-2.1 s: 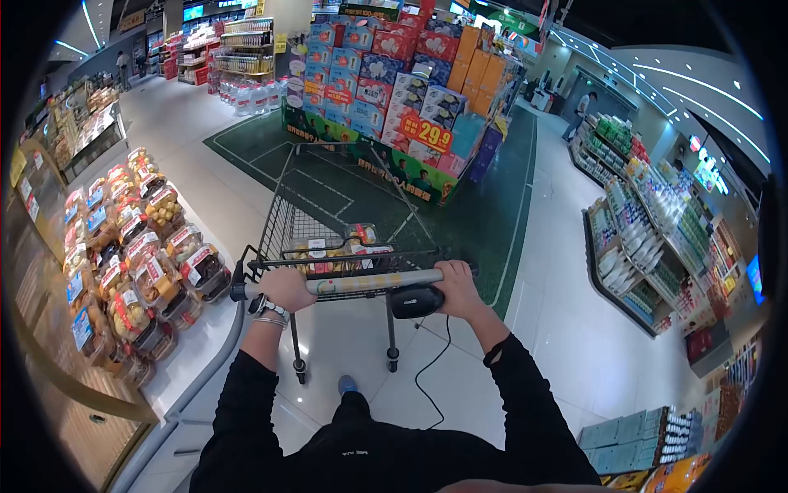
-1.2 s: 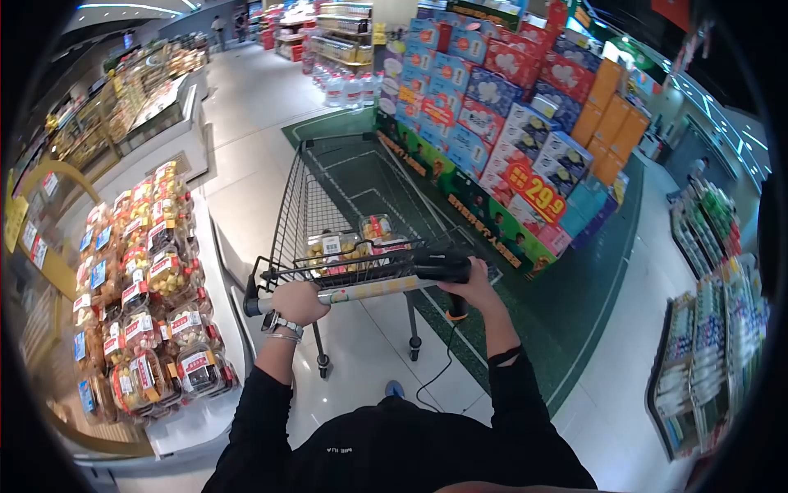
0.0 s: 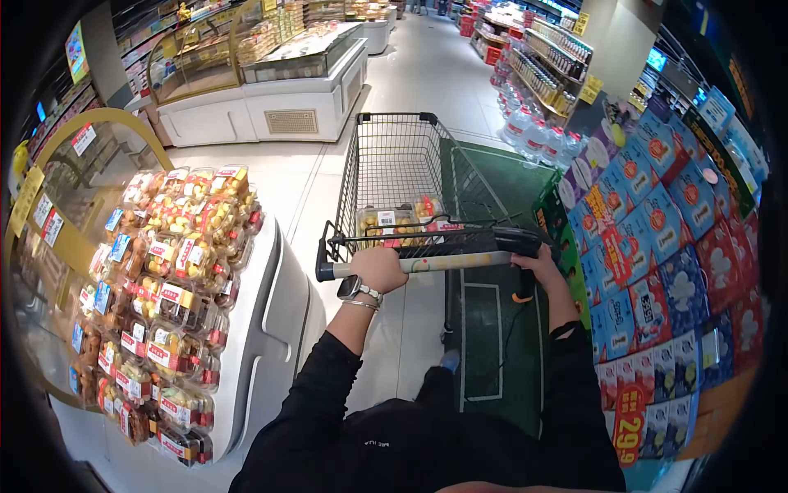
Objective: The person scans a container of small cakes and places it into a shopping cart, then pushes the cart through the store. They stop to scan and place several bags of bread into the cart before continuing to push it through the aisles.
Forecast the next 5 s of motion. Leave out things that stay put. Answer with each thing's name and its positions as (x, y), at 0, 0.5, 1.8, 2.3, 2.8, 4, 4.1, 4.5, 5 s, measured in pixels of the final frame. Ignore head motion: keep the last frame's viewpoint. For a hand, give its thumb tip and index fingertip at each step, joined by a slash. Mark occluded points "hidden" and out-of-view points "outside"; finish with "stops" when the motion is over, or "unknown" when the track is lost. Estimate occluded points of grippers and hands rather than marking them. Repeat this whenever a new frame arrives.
wire shopping cart: (404, 195) (408, 124) (316, 64) (277, 60) (233, 69) (176, 80) (171, 83) (159, 90) (151, 93)
black and orange barcode scanner: (520, 248) (487, 151) (362, 63) (314, 56) (270, 60) (198, 73) (194, 75) (184, 79) (176, 83)
left hand: (400, 273)/(388, 270) (419, 178)/(408, 179) (339, 83)/(334, 87) (294, 77)/(288, 81) (247, 81)/(243, 84) (180, 94)/(177, 98) (176, 96)/(173, 100) (166, 100)/(163, 104) (158, 102)/(156, 105)
right hand: (514, 258)/(515, 252) (486, 158)/(487, 149) (365, 65)/(361, 62) (317, 57)/(313, 56) (272, 62)/(270, 61) (198, 73)/(198, 74) (194, 76)/(195, 76) (184, 80)/(185, 79) (177, 84)/(177, 82)

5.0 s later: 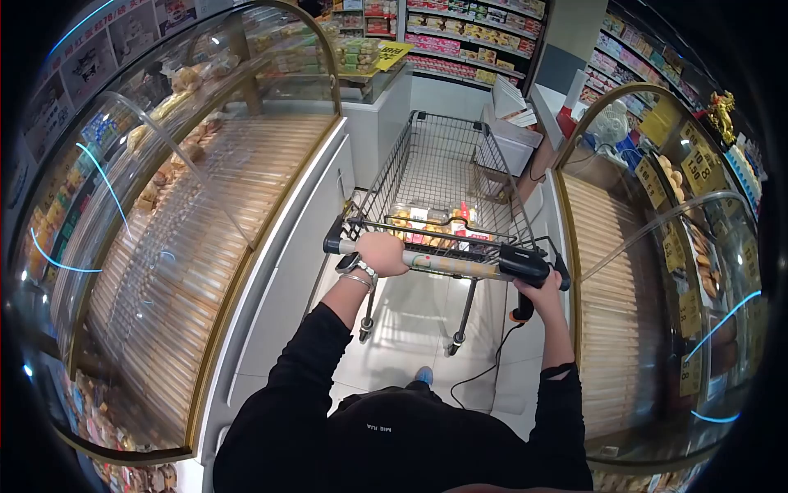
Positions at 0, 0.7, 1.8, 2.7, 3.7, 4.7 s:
wire shopping cart: (443, 191) (447, 131) (441, 77) (440, 64) (434, 59) (446, 58)
black and orange barcode scanner: (523, 271) (509, 170) (476, 93) (476, 73) (413, 11) (381, 38)
left hand: (401, 267)/(394, 259) (420, 165)/(409, 161) (417, 90)/(412, 90) (426, 70)/(422, 70) (430, 60)/(427, 57) (361, 49)/(346, 51)
right hand: (513, 286)/(531, 270) (503, 177)/(512, 170) (473, 97)/(480, 93) (472, 77)/(479, 74) (414, 7)/(410, 12) (380, 34)/(375, 38)

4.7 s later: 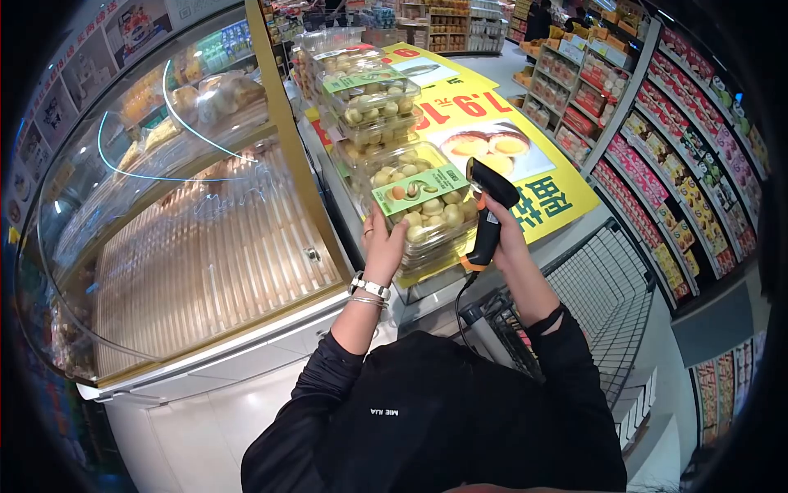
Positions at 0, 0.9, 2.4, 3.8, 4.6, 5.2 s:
wire shopping cart: (573, 308) (573, 308) (573, 308) (573, 308) (573, 308) (628, 345)
black and orange barcode scanner: (490, 210) (562, 323) (608, 239) (663, 331) (575, 346) (652, 430)
clear box of pistachio cakes with green label: (416, 194) (451, 180) (454, 215) (605, 285) (501, 330) (515, 317)
left hand: (403, 223)/(374, 201) (443, 271)/(442, 230) (449, 290)/(460, 246) (630, 267)/(620, 263) (531, 305)/(526, 295) (528, 397)/(543, 370)
right hand: (489, 199)/(478, 195) (535, 282)/(553, 236) (622, 259)/(598, 217) (668, 320)/(659, 317) (578, 334)/(569, 338) (648, 435)/(642, 424)

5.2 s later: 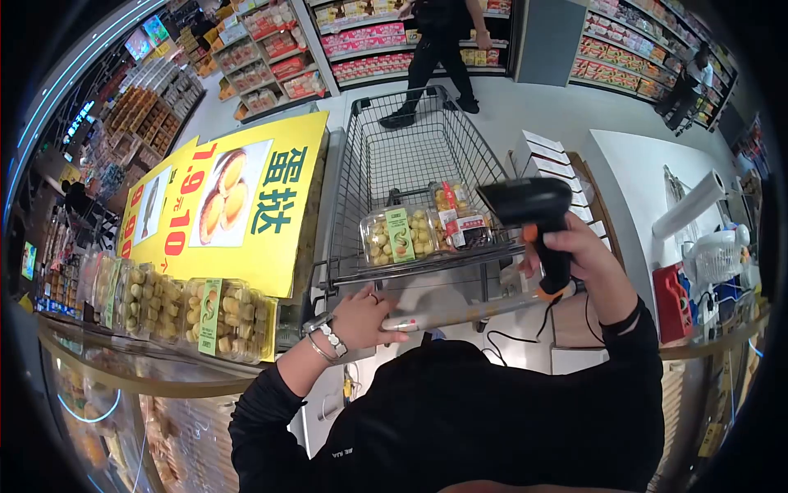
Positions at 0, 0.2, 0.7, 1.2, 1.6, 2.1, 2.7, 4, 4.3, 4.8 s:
wire shopping cart: (419, 197) (417, 236) (420, 316) (491, 416) (502, 489) outside outside hidden hidden hidden
black and orange barcode scanner: (539, 224) (516, 320) (504, 377) (524, 454) outside outside outside hidden hidden hidden
left hand: (405, 329)/(394, 295) (399, 341)/(383, 325) (385, 383)/(374, 369) (418, 455)/(404, 443) outside outside outside unknown
right hand: (539, 237)/(520, 234) (525, 341)/(524, 317) (511, 397)/(518, 356) (534, 465)/(541, 443) outside/(549, 486) outside outside unknown

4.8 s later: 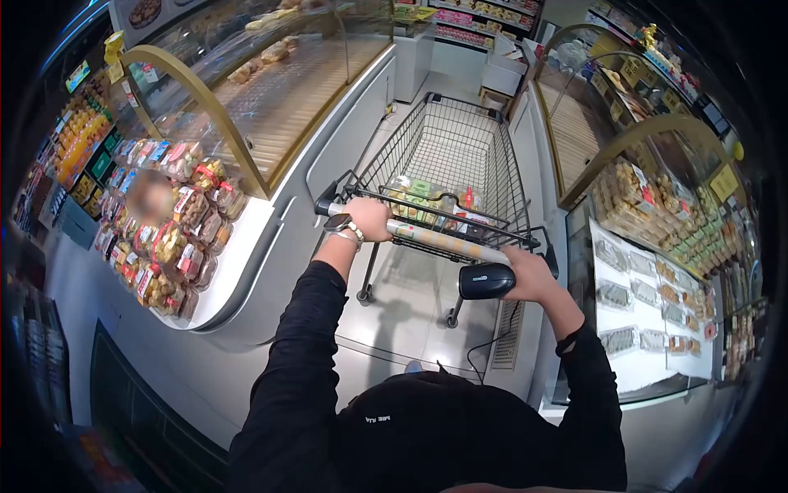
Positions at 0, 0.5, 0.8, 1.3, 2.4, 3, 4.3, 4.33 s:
wire shopping cart: (453, 175) (459, 316) (456, 363) (450, 456) outside outside (98, 450) (95, 445)
black and orange barcode scanner: (486, 281) (437, 419) (414, 474) outside outside outside (131, 457) (127, 453)
left hand: (386, 233)/(381, 225) (332, 356)/(323, 347) (306, 404)/(298, 396) outside outside outside (136, 487)/(134, 488) (133, 484)/(131, 484)
right hand: (498, 293)/(501, 267) (459, 428)/(467, 418) (435, 478)/(444, 470) outside outside outside (128, 453)/(124, 448) (125, 449)/(121, 444)

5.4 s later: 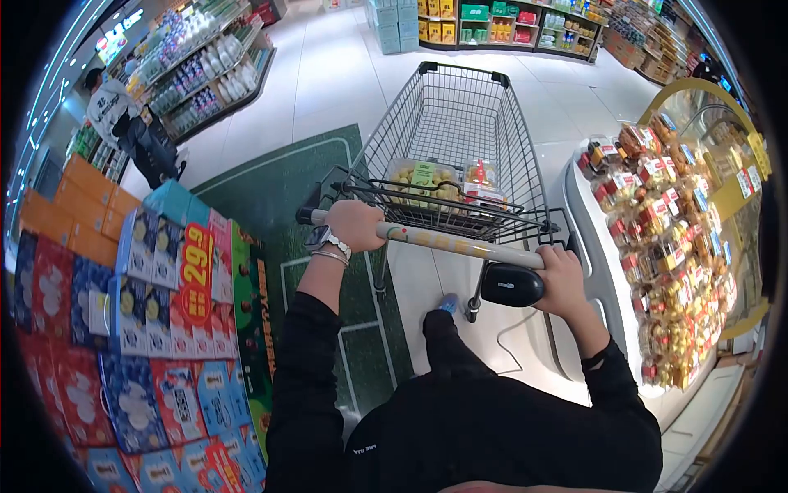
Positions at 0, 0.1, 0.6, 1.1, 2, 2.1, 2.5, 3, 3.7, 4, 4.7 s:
wire shopping cart: (453, 160) (458, 130) (493, 55) (514, 30) (577, 34) (583, 35) (596, 40) (613, 48) (632, 60) (638, 63) (652, 70)
black and orange barcode scanner: (512, 285) (509, 244) (508, 118) (517, 64) (571, 50) (577, 51) (597, 57) (613, 63) (629, 67) (636, 71) (647, 72)
left hand: (380, 237)/(372, 228) (387, 199)/(379, 190) (421, 91)/(413, 88) (460, 42)/(456, 41) (538, 31)/(536, 30) (545, 32)/(543, 31) (570, 37)/(569, 37) (590, 45)/(590, 45) (609, 51)/(608, 51) (617, 55)/(617, 55) (637, 70)/(634, 67)
right hand: (527, 289)/(529, 276) (525, 249)/(529, 238) (525, 126)/(529, 122) (527, 69)/(531, 68) (576, 55)/(579, 55) (581, 55)/(584, 55) (599, 59)/(602, 60) (614, 64)/(617, 65) (632, 71)/(633, 70) (639, 74)/(641, 74) (648, 75)/(651, 74)

